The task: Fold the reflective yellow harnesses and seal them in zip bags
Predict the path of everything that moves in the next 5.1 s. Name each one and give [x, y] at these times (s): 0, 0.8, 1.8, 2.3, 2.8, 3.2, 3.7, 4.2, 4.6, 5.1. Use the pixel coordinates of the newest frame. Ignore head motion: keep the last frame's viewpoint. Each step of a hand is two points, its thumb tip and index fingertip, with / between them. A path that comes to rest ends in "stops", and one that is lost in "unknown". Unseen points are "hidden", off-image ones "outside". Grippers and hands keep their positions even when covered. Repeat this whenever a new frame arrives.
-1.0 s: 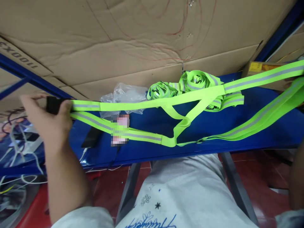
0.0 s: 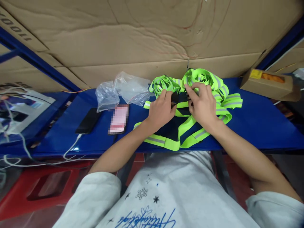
reflective yellow harness: [185, 125] [184, 126] [186, 123] [186, 123] [181, 121] [178, 125] [179, 124] [165, 124] [160, 117] [164, 121]
left hand: [174, 105]/[173, 96] [176, 107]/[175, 94] [188, 108]/[189, 97] [179, 108]/[185, 111] [180, 104]/[184, 97] [187, 105]/[189, 101] [188, 111]/[187, 103] [180, 103]/[178, 98] [177, 105]/[180, 101] [175, 105]/[179, 98]
right hand: [191, 100]/[182, 86] [190, 100]/[183, 87] [191, 94]/[186, 95] [198, 103]/[192, 101] [196, 89]/[190, 99] [189, 92]/[180, 98] [182, 98]/[173, 96] [160, 91]/[174, 92] [156, 71]/[166, 73] [154, 98]/[155, 86]

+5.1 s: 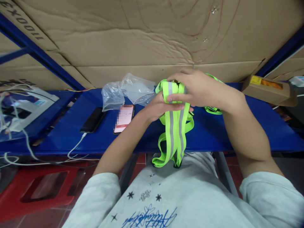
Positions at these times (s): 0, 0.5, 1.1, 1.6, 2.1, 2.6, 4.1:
reflective yellow harness: [175, 122] [176, 117] [175, 106] [172, 107] [179, 104] [177, 113] [179, 90]
left hand: [187, 106]/[189, 100] [190, 115]/[194, 111] [191, 106]/[192, 102] [188, 110]/[191, 100] [194, 118]/[193, 112] [188, 108]/[188, 99] [186, 106]/[194, 105]
right hand: [167, 100]/[166, 89] [168, 75]/[177, 89] [173, 69]/[173, 76] [167, 97]/[160, 70] [173, 76]/[185, 90] unknown

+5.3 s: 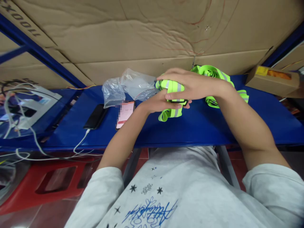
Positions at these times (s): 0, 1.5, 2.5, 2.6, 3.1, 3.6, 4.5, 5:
reflective yellow harness: [173, 95] [179, 99] [189, 92] [188, 93] [190, 101] [184, 97] [188, 85] [202, 78]
clear zip bag: [138, 84] [138, 84] [138, 84] [138, 84] [138, 84] [138, 84] [138, 84] [150, 66]
left hand: [186, 109]/[189, 103] [191, 109]/[191, 100] [190, 96]/[188, 105] [190, 96]/[186, 102] [190, 116]/[194, 99] [190, 104]/[183, 92] [145, 61]/[140, 60] [156, 77]/[155, 76]
right hand: [167, 98]/[159, 83] [174, 83]/[169, 86] [190, 75]/[189, 79] [190, 76]/[187, 81] [184, 88]/[181, 90] [188, 79]/[177, 92] [185, 88]/[186, 81] [197, 79]/[196, 77]

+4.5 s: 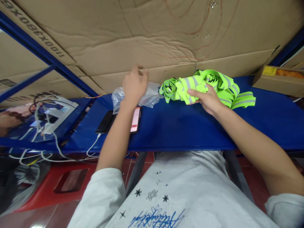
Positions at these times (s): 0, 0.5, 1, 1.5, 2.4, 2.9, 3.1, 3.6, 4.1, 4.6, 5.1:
reflective yellow harness: [190, 89] [202, 83] [233, 119] [217, 130] [203, 133] [198, 129] [197, 127] [194, 124] [197, 124] [192, 123] [190, 122]
clear zip bag: [148, 94] [154, 74] [192, 128] [183, 137] [163, 130] [161, 129] [161, 126] [158, 124] [160, 122] [159, 124] [158, 125]
left hand: [149, 70]/[145, 69] [159, 84]/[158, 83] [185, 134]/[191, 114] [186, 131]/[190, 119] [196, 153]/[198, 121] [198, 149]/[197, 112] [200, 146]/[195, 107] [196, 146]/[198, 109] [197, 141]/[198, 108] [196, 142]/[196, 106] [193, 143]/[192, 110]
right hand: [187, 92]/[188, 85] [197, 84]/[198, 81] [230, 120]/[230, 117] [212, 136]/[212, 128] [199, 136]/[199, 130] [194, 132]/[193, 116] [192, 131]/[190, 115] [190, 124]/[194, 113] [193, 134]/[199, 116] [186, 122]/[189, 112] [185, 122]/[188, 112]

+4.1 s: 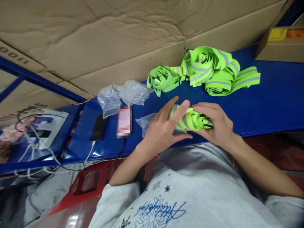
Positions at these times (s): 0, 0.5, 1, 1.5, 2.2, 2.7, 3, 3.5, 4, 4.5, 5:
reflective yellow harness: [190, 119] [185, 118] [183, 117] [184, 116] [189, 113] [190, 112] [186, 113] [182, 112] [179, 113] [182, 120] [158, 146]
clear zip bag: [147, 124] [148, 126] [148, 126] [150, 130] [149, 117] [151, 118] [153, 120] [159, 131] [159, 134] [162, 143] [163, 145]
left hand: [193, 137]/[187, 101] [193, 138]/[186, 99] [190, 138]/[182, 103] [194, 131]/[188, 106] [192, 134]/[194, 99] [196, 130]/[195, 97] [188, 128]/[187, 95] [191, 133]/[188, 98] [191, 136]/[182, 94] [195, 146]/[191, 93] [192, 142]/[207, 104]
right hand: [188, 130]/[191, 110] [178, 118]/[181, 105] [178, 117]/[180, 106] [181, 112]/[185, 106] [191, 105]/[192, 102] [186, 113]/[191, 101] [185, 123]/[188, 98] [184, 125]/[183, 98] [185, 126]/[190, 110] [197, 131]/[185, 114] [188, 139]/[182, 143]

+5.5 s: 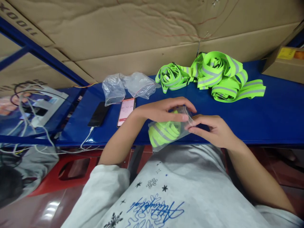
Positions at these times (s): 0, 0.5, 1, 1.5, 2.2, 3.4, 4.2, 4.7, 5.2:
reflective yellow harness: [164, 132] [182, 132] [182, 125] [182, 121] [184, 123] [184, 127] [184, 126] [184, 126] [186, 131]
clear zip bag: [170, 129] [185, 125] [185, 118] [186, 116] [189, 117] [188, 120] [189, 120] [189, 120] [190, 123]
left hand: [191, 124]/[198, 115] [187, 103]/[189, 96] [190, 97]/[185, 102] [185, 90]/[187, 90] [191, 95]/[192, 89] [197, 108]/[196, 94] [195, 98]/[194, 97] [195, 99]/[194, 98] [201, 103]/[199, 102]
right hand: [189, 134]/[186, 129] [205, 114]/[204, 113] [207, 111]/[214, 110] [212, 108]/[213, 108] [212, 109]/[215, 112] [207, 111]/[207, 114] [209, 112]/[210, 114] stops

